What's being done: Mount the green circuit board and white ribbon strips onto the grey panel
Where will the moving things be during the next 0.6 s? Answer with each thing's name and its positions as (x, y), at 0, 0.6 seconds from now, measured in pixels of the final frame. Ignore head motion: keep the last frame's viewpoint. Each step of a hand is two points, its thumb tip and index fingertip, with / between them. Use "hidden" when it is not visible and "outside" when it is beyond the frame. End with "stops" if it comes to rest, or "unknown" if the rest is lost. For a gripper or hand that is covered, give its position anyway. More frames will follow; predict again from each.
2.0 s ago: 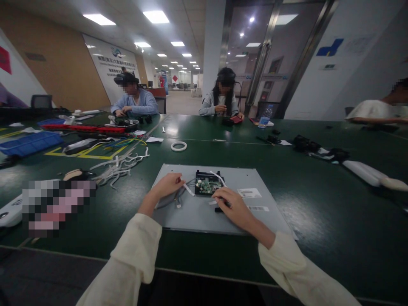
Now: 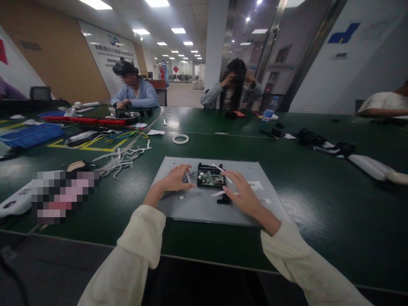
left hand: (194, 185)/(192, 168) (183, 161)/(181, 157)
right hand: (225, 189)/(220, 176) (213, 217)/(207, 193)

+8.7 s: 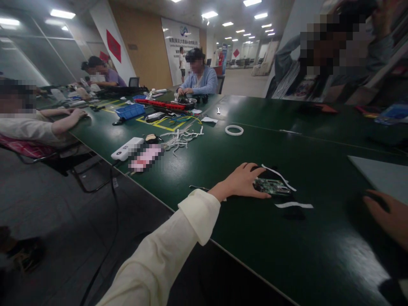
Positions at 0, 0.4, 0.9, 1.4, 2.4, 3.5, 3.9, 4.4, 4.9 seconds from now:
grey panel: (386, 180) (394, 205) (398, 235) (336, 220) (285, 208) stops
green circuit board with black bracket and cables: (272, 186) (271, 171) (266, 160) (270, 163) (287, 196) (280, 191) (277, 186) stops
short white ribbon strip: hidden (271, 174) (271, 174) (271, 174) (271, 174) (271, 174) (271, 174) (262, 180) (266, 166)
left hand: (269, 197)/(268, 170) (268, 184)/(264, 157) (263, 173)/(257, 149) (264, 176)/(261, 153) (278, 207)/(288, 182) (268, 203)/(281, 181) (255, 162)/(258, 161) (254, 176)/(247, 178) (253, 156)/(245, 165)
right hand: (362, 199)/(362, 193) (340, 196)/(333, 189) (306, 204)/(295, 194) (279, 242)/(264, 220) (277, 279)/(255, 252) (275, 270)/(256, 253) (274, 270)/(255, 253) (275, 271)/(255, 253) (273, 268)/(254, 252)

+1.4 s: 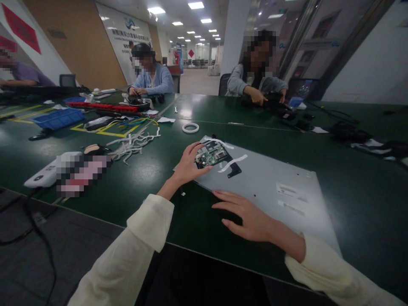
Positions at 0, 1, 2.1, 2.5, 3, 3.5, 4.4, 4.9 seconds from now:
grey panel: (263, 189) (229, 191) stops
green circuit board with black bracket and cables: (212, 155) (229, 180) (224, 177) (221, 174) stops
short white ribbon strip: (200, 167) (200, 167) (200, 167) (200, 167) (198, 173) (194, 160) (204, 159) (202, 161)
left hand: (211, 168)/(206, 147) (224, 192)/(230, 168) (217, 191)/(226, 168) (203, 156)/(206, 155) (205, 169)/(200, 172) (200, 151)/(196, 160) (202, 163)/(200, 170) (201, 164)/(199, 169)
right hand: (224, 223)/(213, 208) (219, 258)/(204, 240) (218, 251)/(205, 241) (218, 250)/(204, 241) (218, 251)/(204, 241) (217, 249)/(203, 240) (229, 215)/(215, 197) (226, 205)/(218, 185)

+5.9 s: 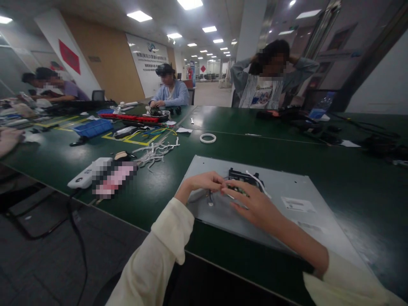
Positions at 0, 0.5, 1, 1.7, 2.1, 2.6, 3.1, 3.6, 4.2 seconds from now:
short white ribbon strip: (227, 192) (225, 192) (219, 179) (219, 182) (219, 183) (218, 184) (218, 188) (219, 179) (219, 179)
left hand: (226, 193)/(224, 195) (228, 190)/(222, 196) (222, 178)/(218, 179) (220, 178)/(216, 180) (220, 178)/(215, 180) (218, 178)/(213, 177) (217, 173)/(212, 174) (249, 176)/(252, 174) (249, 178)/(254, 175)
right hand: (236, 201)/(225, 191) (235, 199)/(228, 197) (233, 193)/(227, 193) (225, 192)/(221, 194) (225, 194)/(220, 193) (223, 199)/(219, 197) (239, 202)/(233, 200) (284, 192)/(272, 189) (278, 194)/(267, 193)

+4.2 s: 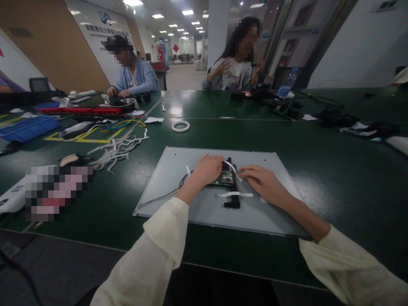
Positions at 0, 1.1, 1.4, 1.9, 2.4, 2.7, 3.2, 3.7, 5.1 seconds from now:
long white ribbon strip: (233, 169) (233, 169) (231, 166) (231, 166) (231, 166) (232, 167) (223, 161) hidden (243, 159)
left hand: (221, 164)/(226, 160) (224, 162)/(229, 162) (226, 193)/(226, 200) (227, 197)/(224, 201) (220, 189)/(220, 194) (216, 164)/(221, 156) (215, 167)/(217, 160) (215, 168)/(216, 160) (242, 174)/(235, 178)
right hand: (248, 176)/(238, 177) (240, 183)/(241, 193) (241, 189)/(241, 195) (245, 193)/(243, 191) (252, 183)/(251, 182) (250, 168)/(244, 166) (227, 163)/(226, 161) (230, 163)/(228, 165) (244, 157)/(237, 158)

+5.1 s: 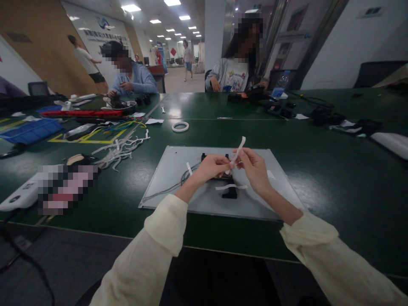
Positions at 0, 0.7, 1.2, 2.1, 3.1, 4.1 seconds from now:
long white ribbon strip: (238, 153) (236, 165) (231, 169) (228, 156) (149, 134) (230, 164)
left hand: (237, 166)/(231, 170) (232, 160)/(230, 165) (235, 167)/(237, 170) (224, 155)/(228, 156) (150, 138)/(147, 133) (229, 168)/(229, 161)
right hand: (239, 151)/(233, 153) (243, 156)/(231, 160) (233, 160)/(233, 158) stops

